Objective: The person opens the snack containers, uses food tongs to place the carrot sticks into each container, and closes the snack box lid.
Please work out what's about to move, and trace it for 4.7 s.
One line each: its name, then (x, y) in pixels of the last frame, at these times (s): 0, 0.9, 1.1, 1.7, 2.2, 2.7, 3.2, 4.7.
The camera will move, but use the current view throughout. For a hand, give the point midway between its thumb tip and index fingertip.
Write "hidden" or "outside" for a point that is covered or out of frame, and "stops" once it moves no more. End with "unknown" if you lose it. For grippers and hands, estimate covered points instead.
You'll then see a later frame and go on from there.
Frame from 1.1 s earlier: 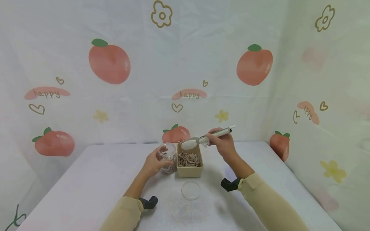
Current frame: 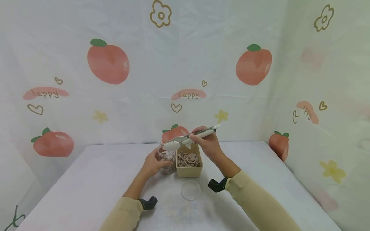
white and steel food tongs: (190, 138) (203, 138) (205, 139) (203, 148) (201, 151) (200, 152) (199, 150) (198, 134)
right hand: (189, 135) (202, 136) (204, 137) (204, 145) (200, 149) (198, 149) (198, 148) (196, 131)

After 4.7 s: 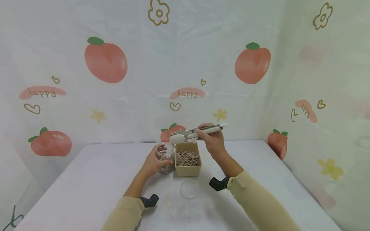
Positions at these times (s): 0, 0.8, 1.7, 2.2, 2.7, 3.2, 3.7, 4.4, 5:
white and steel food tongs: (197, 133) (185, 140) (198, 134) (204, 136) (203, 142) (200, 147) stops
right hand: (195, 130) (184, 137) (198, 131) (204, 133) (203, 139) (199, 144) stops

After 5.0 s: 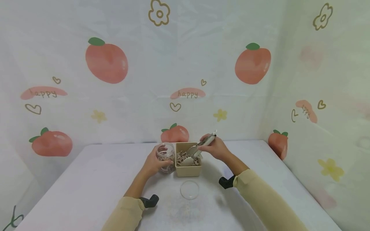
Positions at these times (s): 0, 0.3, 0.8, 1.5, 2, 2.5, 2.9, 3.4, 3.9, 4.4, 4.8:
white and steel food tongs: (199, 148) (199, 148) (200, 147) (203, 142) (203, 140) (202, 140) (202, 141) (202, 141) (202, 137) (201, 132) (194, 127)
bunch of pale snack sticks: hidden hidden hidden (188, 156) (187, 154) (186, 153) (186, 154) (186, 153) (185, 149) (182, 143) (175, 138)
right hand: (198, 145) (198, 144) (198, 145) (203, 139) (202, 137) (202, 137) (201, 138) (201, 138) (201, 134) (199, 129) (193, 125)

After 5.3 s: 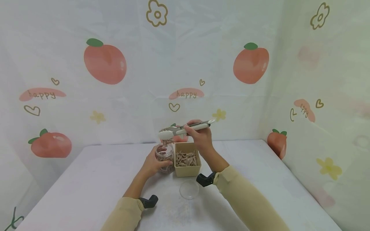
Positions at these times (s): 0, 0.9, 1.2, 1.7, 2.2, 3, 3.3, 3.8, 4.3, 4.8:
white and steel food tongs: (186, 128) (183, 138) (183, 139) (184, 140) (183, 142) (188, 137) (193, 135) (203, 137) (201, 148) (198, 151)
bunch of pale snack sticks: (165, 140) (164, 149) hidden hidden hidden hidden hidden hidden hidden hidden
right hand: (184, 126) (181, 135) (182, 136) (183, 138) (182, 139) (188, 134) (194, 133) (204, 135) (203, 144) (198, 148)

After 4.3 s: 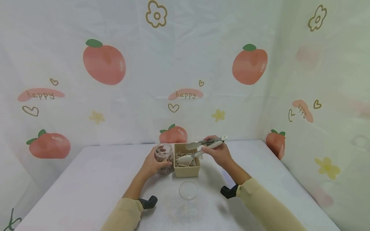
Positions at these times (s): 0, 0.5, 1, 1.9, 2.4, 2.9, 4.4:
right hand: (202, 145) (197, 148) (195, 147) (193, 146) (193, 147) (192, 148) (202, 140)

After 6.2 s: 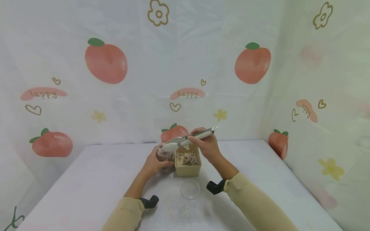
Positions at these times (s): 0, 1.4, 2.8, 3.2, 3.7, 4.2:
white and steel food tongs: (188, 139) (203, 138) (200, 147) (199, 145) (200, 146) (200, 148)
right hand: (188, 136) (204, 134) (199, 144) stops

